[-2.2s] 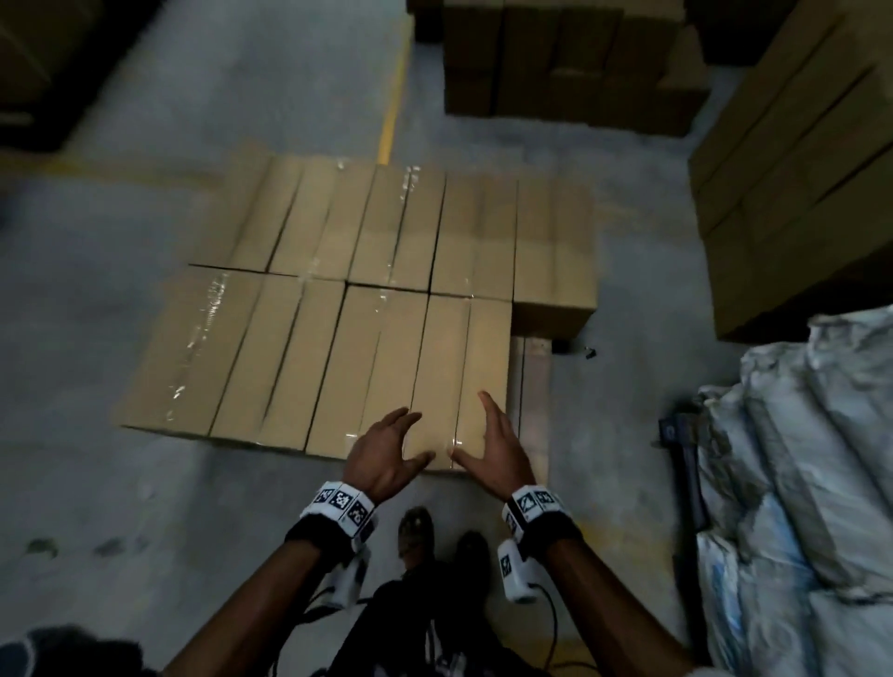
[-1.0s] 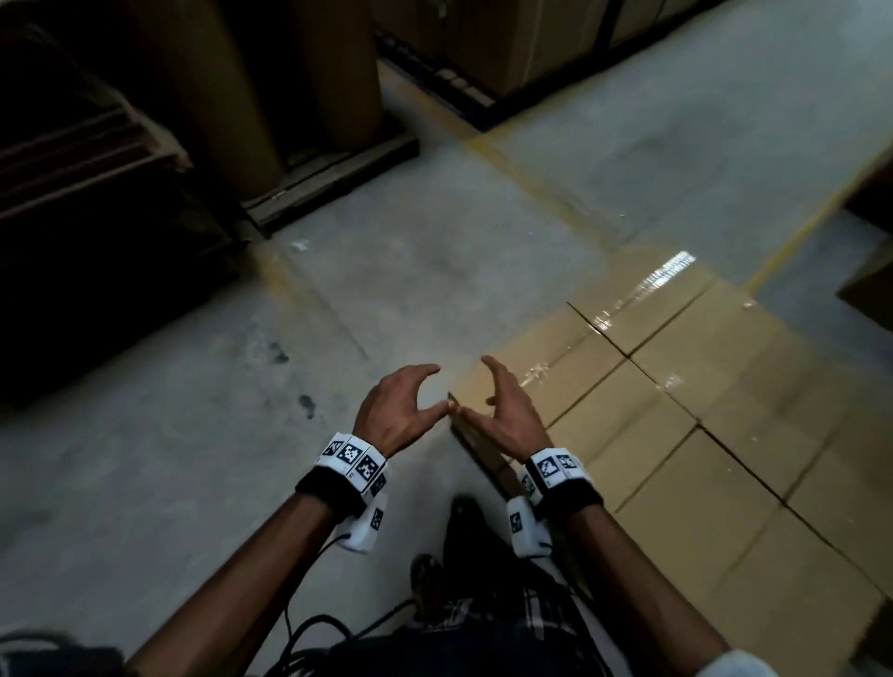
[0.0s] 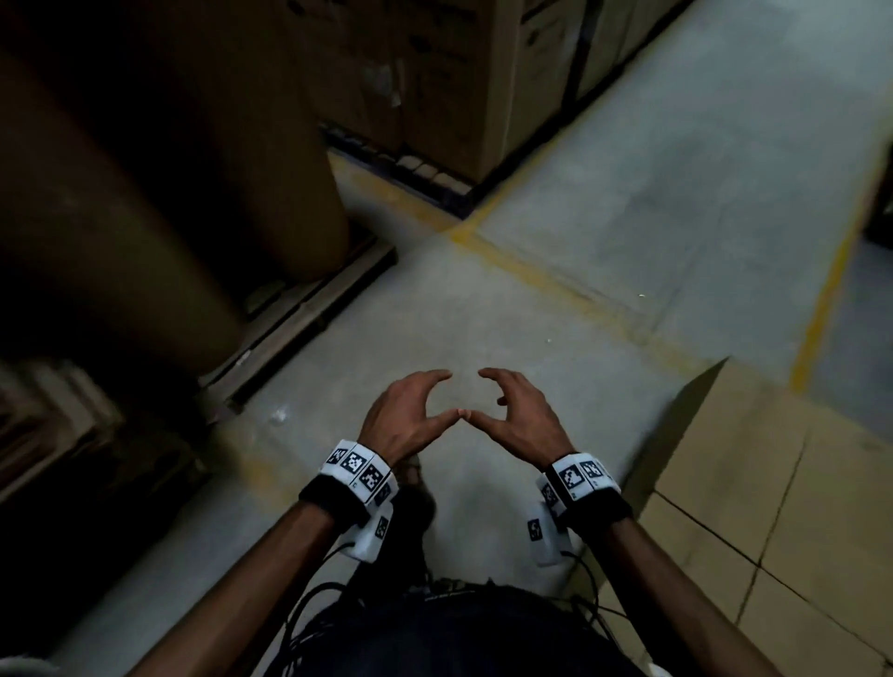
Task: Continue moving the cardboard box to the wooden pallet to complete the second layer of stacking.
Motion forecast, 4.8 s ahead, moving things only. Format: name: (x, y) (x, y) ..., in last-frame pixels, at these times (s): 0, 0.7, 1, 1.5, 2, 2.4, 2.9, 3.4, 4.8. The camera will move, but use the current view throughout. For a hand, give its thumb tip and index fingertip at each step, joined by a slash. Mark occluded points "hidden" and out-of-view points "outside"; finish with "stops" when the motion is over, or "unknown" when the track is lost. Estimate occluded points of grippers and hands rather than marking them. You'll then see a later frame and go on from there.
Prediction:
left hand: (463, 409)/(450, 371) (595, 170)/(603, 154) (699, 122)/(705, 114) (869, 88)/(880, 80) outside outside outside outside outside
right hand: (462, 408)/(479, 369) (597, 179)/(624, 172) (687, 142)/(712, 136) (864, 98)/outside outside outside outside outside outside

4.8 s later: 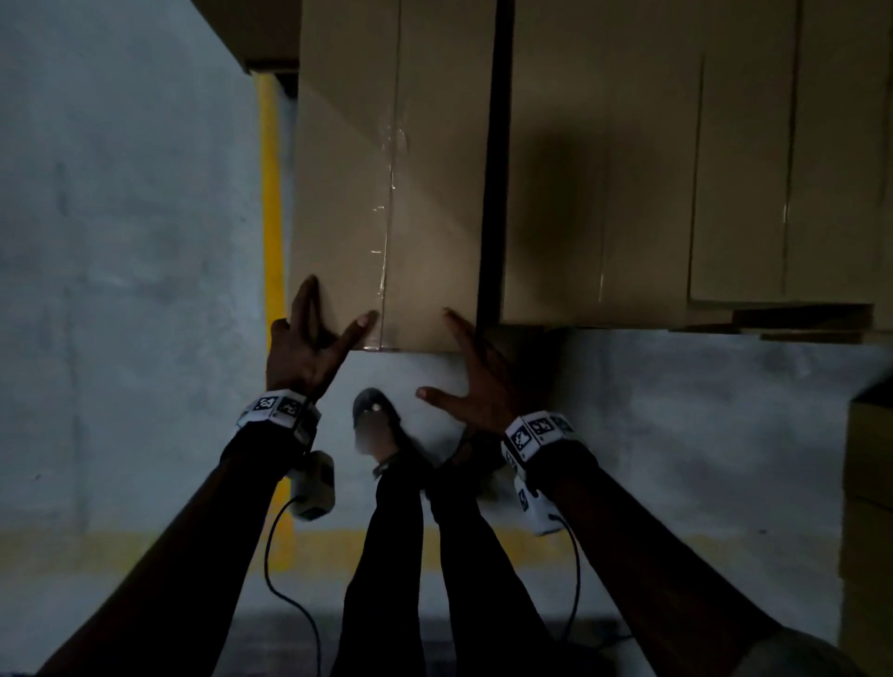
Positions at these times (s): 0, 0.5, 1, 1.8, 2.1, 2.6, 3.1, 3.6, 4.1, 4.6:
taped brown cardboard box: (395, 161) (397, 164) (404, 173) outside hidden hidden hidden hidden hidden hidden
left hand: (369, 315)/(309, 276) (364, 302)/(320, 234) (365, 277)/(318, 218) unknown
right hand: (417, 387)/(450, 308) (413, 307)/(448, 247) (400, 282)/(457, 233) unknown

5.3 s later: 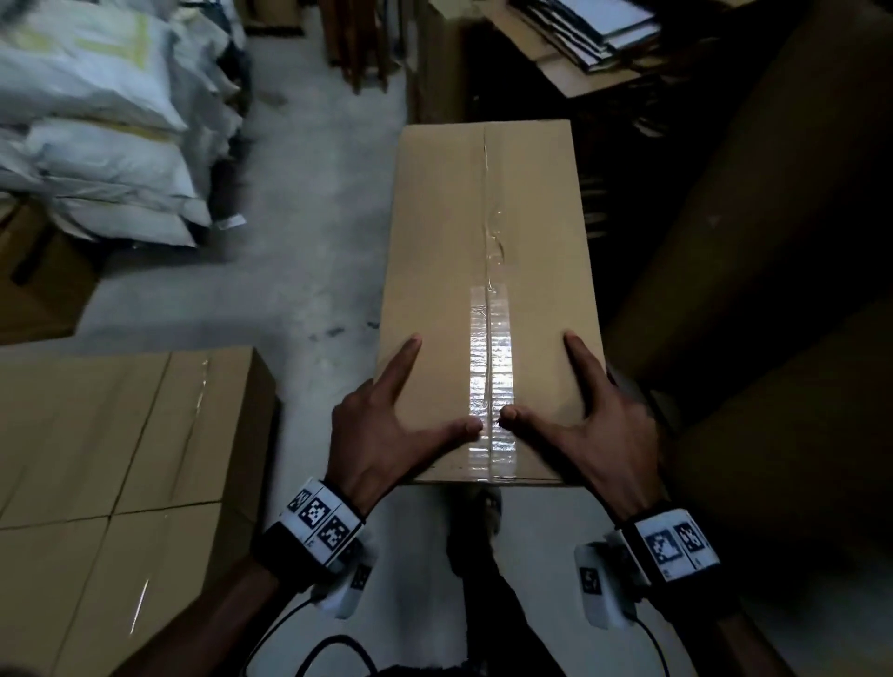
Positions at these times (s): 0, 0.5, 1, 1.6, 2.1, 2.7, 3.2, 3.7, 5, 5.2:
taped brown cardboard box: (490, 296) (399, 79) (290, 33) outside outside outside outside outside outside outside
left hand: (482, 428)/(418, 331) (415, 188)/(352, 153) (322, 112)/(268, 101) (176, 61)/(119, 56) (33, 35)/outside outside outside outside outside outside
right hand: (507, 410)/(571, 329) (428, 176)/(450, 130) (329, 100)/(334, 68) (183, 51)/(178, 29) (39, 22)/(20, 12) outside outside outside outside outside

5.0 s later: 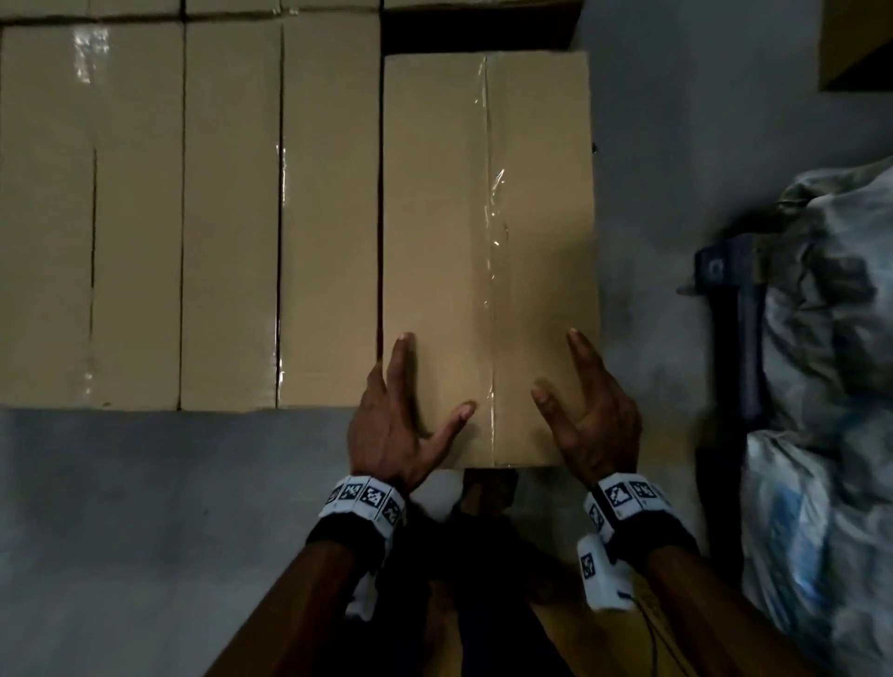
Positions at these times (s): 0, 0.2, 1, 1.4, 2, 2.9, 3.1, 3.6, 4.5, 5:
taped brown cardboard box: (488, 258) (489, 255) (480, 241) (479, 225) (478, 210) (479, 209) (473, 203) stops
left hand: (472, 405)/(402, 334) (466, 410)/(414, 351) (407, 449)/(374, 341) (397, 441)/(378, 343) (384, 409)/(380, 344) (388, 408)/(381, 343) (383, 416)/(381, 343) (349, 428)/(335, 345) unknown
right hand: (540, 384)/(577, 332) (534, 383)/(574, 330) (514, 379)/(560, 311) (512, 348)/(559, 285) (513, 315)/(560, 252) (511, 306)/(558, 240) (514, 298)/(568, 242) (530, 356)/(616, 285) unknown

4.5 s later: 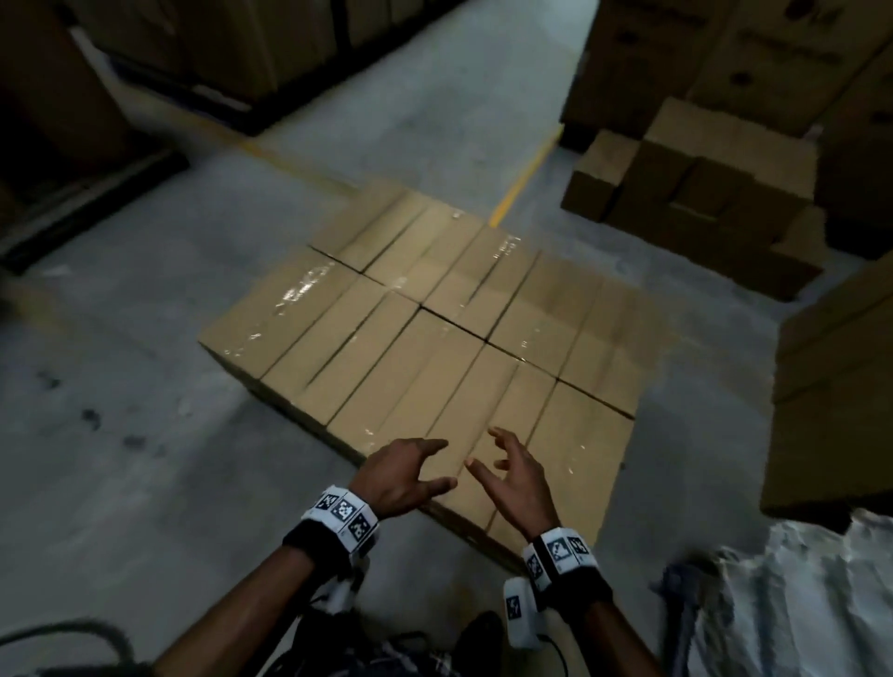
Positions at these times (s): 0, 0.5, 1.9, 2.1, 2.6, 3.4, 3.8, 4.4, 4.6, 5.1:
left hand: (457, 478)/(447, 435) (150, 385)/(153, 360) outside outside (88, 5)/(104, 2) outside outside outside outside (684, 22)/(689, 32)
right hand: (466, 458)/(487, 429) (152, 364)/(182, 335) outside outside/(8, 47) (106, 18)/(130, 21) outside outside outside outside (697, 10)/(712, 13)

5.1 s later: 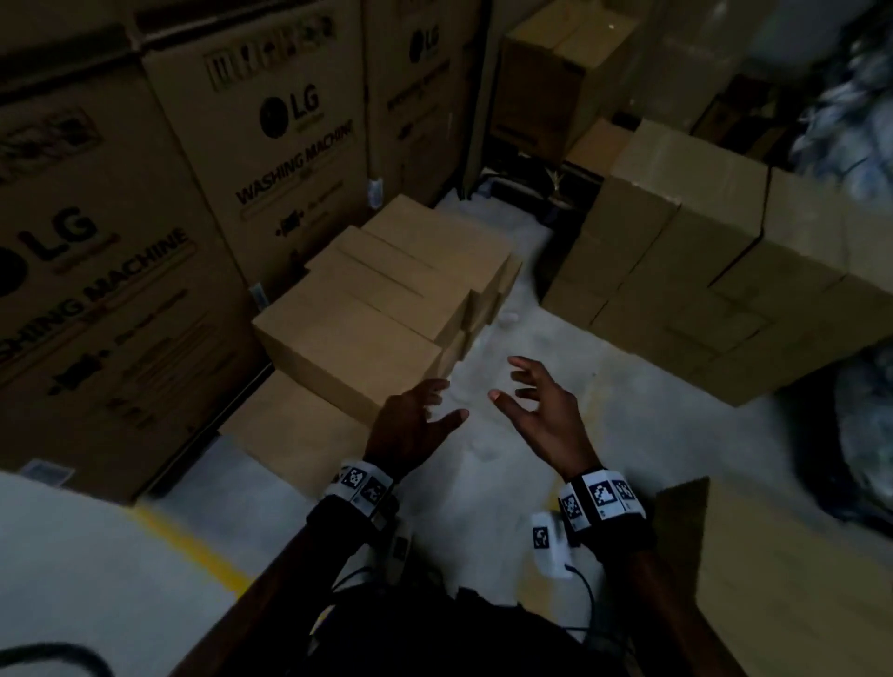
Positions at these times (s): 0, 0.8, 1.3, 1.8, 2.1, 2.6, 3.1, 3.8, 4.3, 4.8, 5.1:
taped brown cardboard box: (349, 342) (349, 342) (341, 348) (350, 358) (360, 370) (361, 369) (346, 335) (231, 244) (119, 414) outside hidden
left hand: (465, 410)/(449, 388) (437, 330)/(407, 334) (413, 368)/(376, 383) (425, 381)/(390, 389) (437, 397)/(400, 401) (422, 376)/(379, 386) (420, 333)/(357, 348) (439, 214)/(362, 245) (436, 284)/(379, 387) outside unknown
right hand: (493, 391)/(508, 360) (454, 302)/(446, 289) (436, 348)/(428, 327) (444, 372)/(431, 351) (451, 374)/(436, 353) (424, 367)/(412, 342) (424, 327)/(405, 292) (438, 192)/(379, 134) (430, 266)/(311, 222) outside unknown

